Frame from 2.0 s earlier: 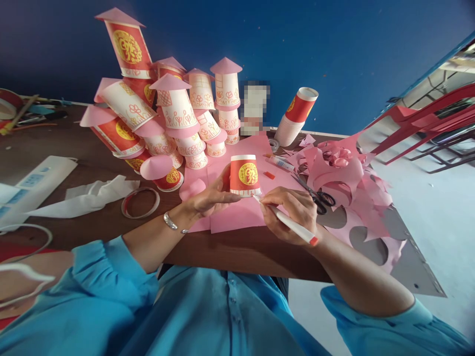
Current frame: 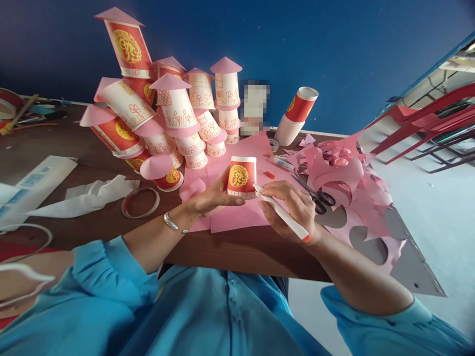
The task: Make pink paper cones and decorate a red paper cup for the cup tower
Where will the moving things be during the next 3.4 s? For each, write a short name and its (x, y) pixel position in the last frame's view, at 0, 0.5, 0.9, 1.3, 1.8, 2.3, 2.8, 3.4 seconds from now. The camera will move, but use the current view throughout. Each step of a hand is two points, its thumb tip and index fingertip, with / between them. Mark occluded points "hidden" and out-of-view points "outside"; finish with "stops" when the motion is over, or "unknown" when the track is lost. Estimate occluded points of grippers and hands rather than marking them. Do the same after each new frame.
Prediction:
left hand: (247, 203)/(253, 165) (248, 201)/(253, 169) (248, 202)/(252, 167) (247, 199)/(253, 168) (246, 200)/(253, 169) (240, 199)/(248, 180) (242, 199)/(248, 179) (238, 193)/(248, 166)
right hand: (261, 201)/(260, 198) (261, 204)/(258, 207) (260, 204)/(258, 209) (263, 203)/(261, 206) (262, 204)/(260, 209) (265, 201)/(263, 205) (266, 203)/(263, 208) (264, 203)/(259, 203)

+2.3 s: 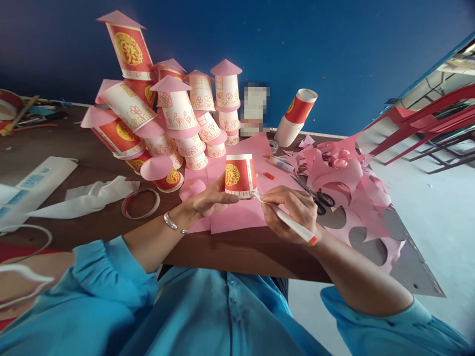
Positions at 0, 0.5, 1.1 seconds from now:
left hand: (240, 200)/(248, 180) (241, 200)/(248, 180) (238, 193)/(248, 167)

